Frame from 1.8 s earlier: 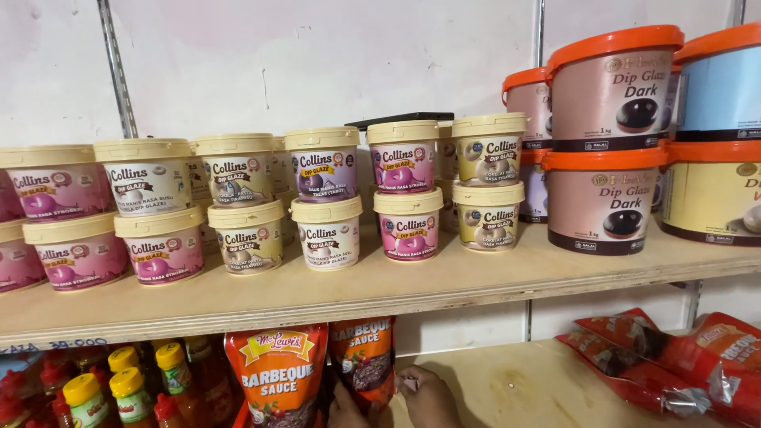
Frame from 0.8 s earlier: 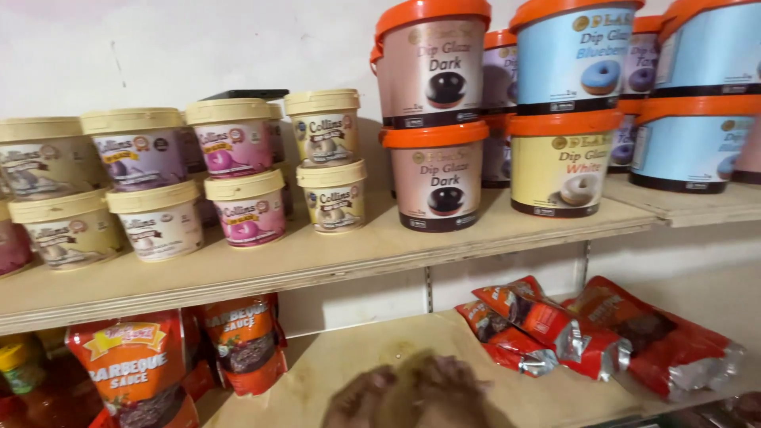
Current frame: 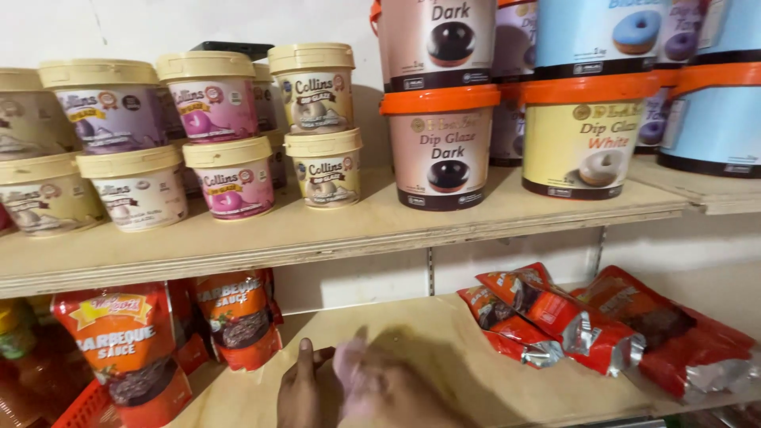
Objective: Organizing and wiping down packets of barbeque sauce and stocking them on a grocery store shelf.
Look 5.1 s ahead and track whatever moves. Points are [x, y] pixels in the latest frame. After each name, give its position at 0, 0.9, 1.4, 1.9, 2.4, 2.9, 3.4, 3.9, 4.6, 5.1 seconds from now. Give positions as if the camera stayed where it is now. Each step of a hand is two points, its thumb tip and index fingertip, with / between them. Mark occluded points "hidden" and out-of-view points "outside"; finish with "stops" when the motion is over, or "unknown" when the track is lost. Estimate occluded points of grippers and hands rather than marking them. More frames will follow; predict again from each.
pink wiping cloth: [352, 366] hidden hidden [427, 274] [423, 344] [446, 378] [446, 369] [415, 310] [412, 293] [354, 344]
red barbeque sauce pouch: [539, 306] [539, 306] [520, 294] [386, 365] [362, 379] [362, 386] [366, 381] [364, 374] [367, 364] [361, 377]
left hand: [305, 344]/[335, 353] [329, 355]/[334, 371] [394, 373]/[393, 374] [351, 322]/[389, 330] [305, 360]/[291, 351] [293, 362]/[287, 357] [298, 352]/[293, 344] [295, 363]/[284, 347] [372, 364]/[362, 323] [354, 407]/[319, 347]

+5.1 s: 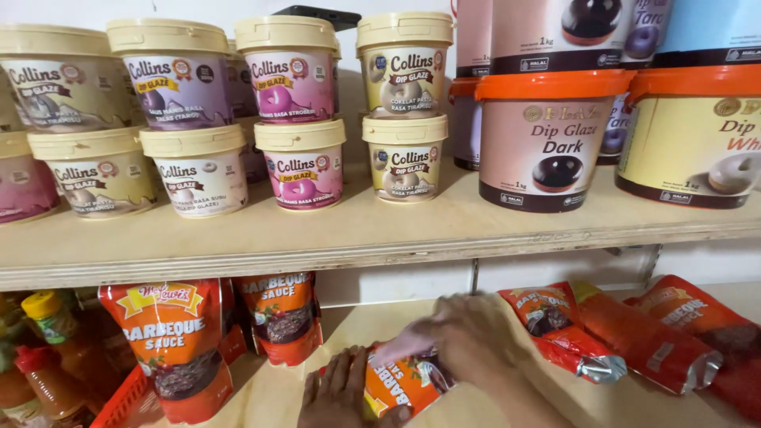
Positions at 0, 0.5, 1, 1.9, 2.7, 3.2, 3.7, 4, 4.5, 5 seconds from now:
pink wiping cloth: [402, 346] [327, 391] [407, 328] [386, 409] [453, 273] [413, 333] [440, 340] [457, 345] [377, 332] [353, 390]
red barbeque sauce pouch: [398, 377] [410, 353] [405, 369] [404, 370] [399, 343] [395, 339] [418, 350] [411, 342] [320, 337] [279, 333]
left hand: [403, 413]/[360, 347] [366, 418]/[334, 355] outside/[330, 358] [330, 389]/[323, 361] [365, 264]/[367, 258] [332, 268]/[368, 267] [382, 274]/[364, 250] [368, 283]/[378, 281] [252, 279]/[258, 279] [213, 293]/[206, 292]
right hand: [440, 337]/[419, 332] [356, 386]/[343, 356] [382, 361]/[372, 350] outside/[365, 417] [438, 268]/[431, 257] [382, 398]/[385, 365] [426, 361]/[421, 334] [445, 297]/[436, 285] [351, 264]/[353, 256] [314, 357]/[324, 336]

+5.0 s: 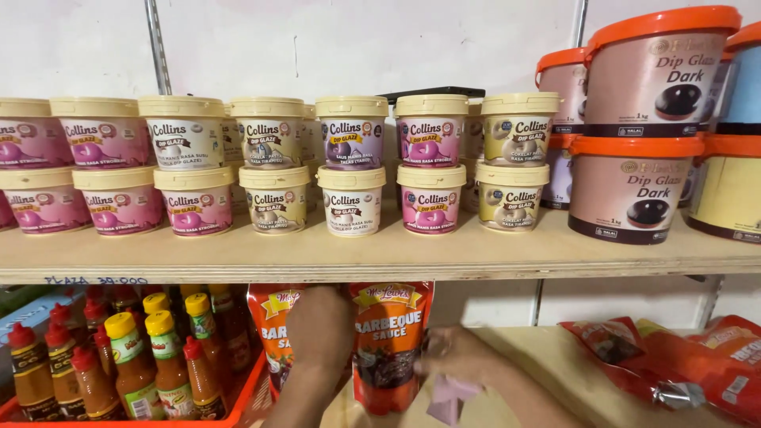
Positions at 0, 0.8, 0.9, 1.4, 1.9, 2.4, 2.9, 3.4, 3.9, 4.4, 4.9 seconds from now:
pink wiping cloth: [451, 397] [435, 400] [435, 408] [589, 403] [600, 377] [612, 351] [624, 324] [624, 406] [628, 420] [628, 340] [643, 334]
red barbeque sauce pouch: [624, 357] [624, 357] [624, 357] [624, 357] [586, 364] [594, 387] [554, 333] [548, 354] [542, 352] [560, 349] [557, 350]
left hand: [346, 303]/[339, 303] [349, 311]/[342, 295] [377, 343]/[372, 326] [510, 420]/[481, 384] [569, 354]/[578, 377] [599, 354]/[589, 348] [550, 280]/[550, 288] [586, 395]/[577, 365] [543, 409]/[533, 407] [547, 299]/[540, 302] [528, 287]/[519, 286]
right hand: [416, 365]/[418, 349] [427, 414]/[414, 384] [434, 415]/[421, 393] [604, 398]/[584, 383] [654, 409]/[629, 375] [621, 320]/[607, 327] [612, 280]/[596, 277] [595, 385]/[577, 373] [595, 402]/[601, 402] [615, 303]/[600, 292] [608, 287]/[593, 286]

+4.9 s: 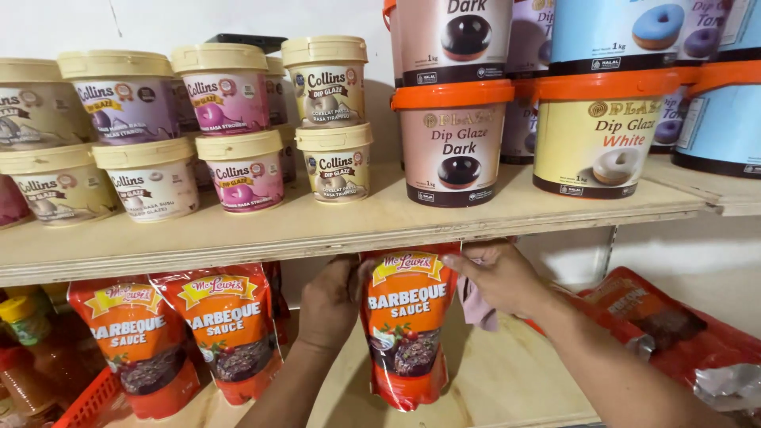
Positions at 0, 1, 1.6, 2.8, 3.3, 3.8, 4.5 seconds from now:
pink wiping cloth: [477, 302] [441, 374] [439, 382] [343, 337] [343, 330] [357, 361] [443, 376]
red barbeque sauce pouch: [408, 323] [392, 329] [389, 323] [319, 299] [319, 296] [319, 286] [319, 286]
left hand: [363, 263]/[357, 262] [345, 276]/[353, 287] [345, 264]/[355, 265] unknown
right hand: [447, 257]/[438, 256] [426, 346]/[430, 347] [407, 370]/[407, 339] [326, 309]/[354, 284] [330, 310]/[351, 288] [349, 362]/[342, 351] [449, 392]/[432, 372]

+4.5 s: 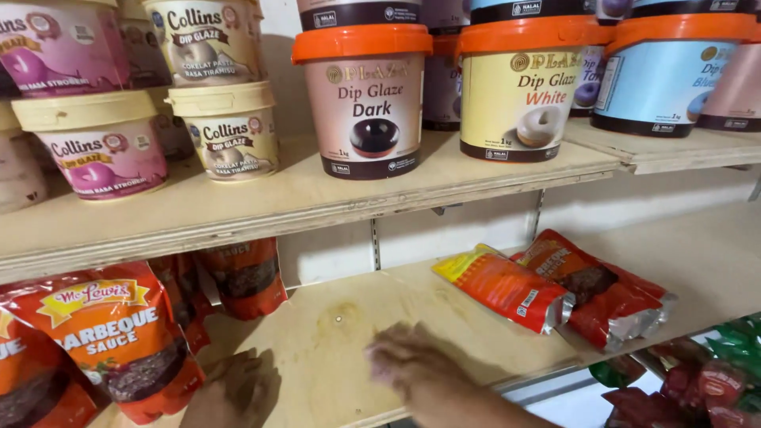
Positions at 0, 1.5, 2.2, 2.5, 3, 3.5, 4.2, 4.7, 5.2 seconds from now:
pink wiping cloth: [383, 360] [385, 329] [315, 297] [348, 364] [383, 369] [384, 348] [353, 284] [289, 250] [360, 258]
red barbeque sauce pouch: [504, 287] [352, 358] [344, 357] [335, 364] [343, 356] [345, 362] [300, 293] [274, 301] [275, 304]
left hand: [265, 388]/[267, 374] [350, 341]/[347, 339] [349, 397]/[355, 365] [347, 413]/[326, 365] [312, 425]/[322, 357] [300, 330]/[302, 343] [239, 265]/[243, 267] [219, 256]/[232, 253] [213, 249]/[231, 242]
right hand: [388, 375]/[371, 357] [373, 318]/[374, 316] [318, 302]/[305, 297] [342, 377]/[322, 373] [379, 398]/[353, 371] [368, 316]/[371, 325] [345, 241]/[346, 250] [304, 251]/[301, 223] [363, 276]/[345, 256]

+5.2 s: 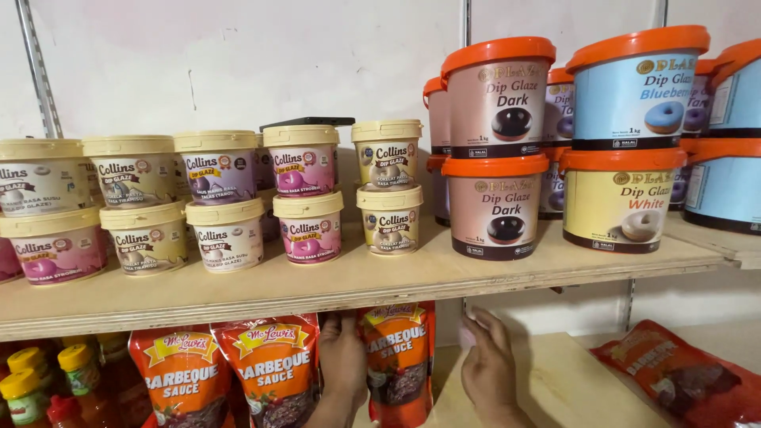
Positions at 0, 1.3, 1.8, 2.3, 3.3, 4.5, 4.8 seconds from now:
pink wiping cloth: [470, 327] [393, 387] [427, 413] [538, 408] [685, 335] [615, 322] hidden
red barbeque sauce pouch: [397, 361] [354, 357] [366, 353] stops
red barbeque sauce pouch: [681, 380] [681, 380] [681, 380] [681, 380] [594, 359] [546, 352] [527, 347]
left hand: [351, 307]/[361, 303] [371, 397]/[331, 381] unknown
right hand: [471, 344]/[456, 323] [375, 393]/[379, 373] outside/[476, 403] [579, 422]/[561, 400] [666, 332]/[664, 338] [616, 327]/[623, 291] [608, 359]/[606, 327]

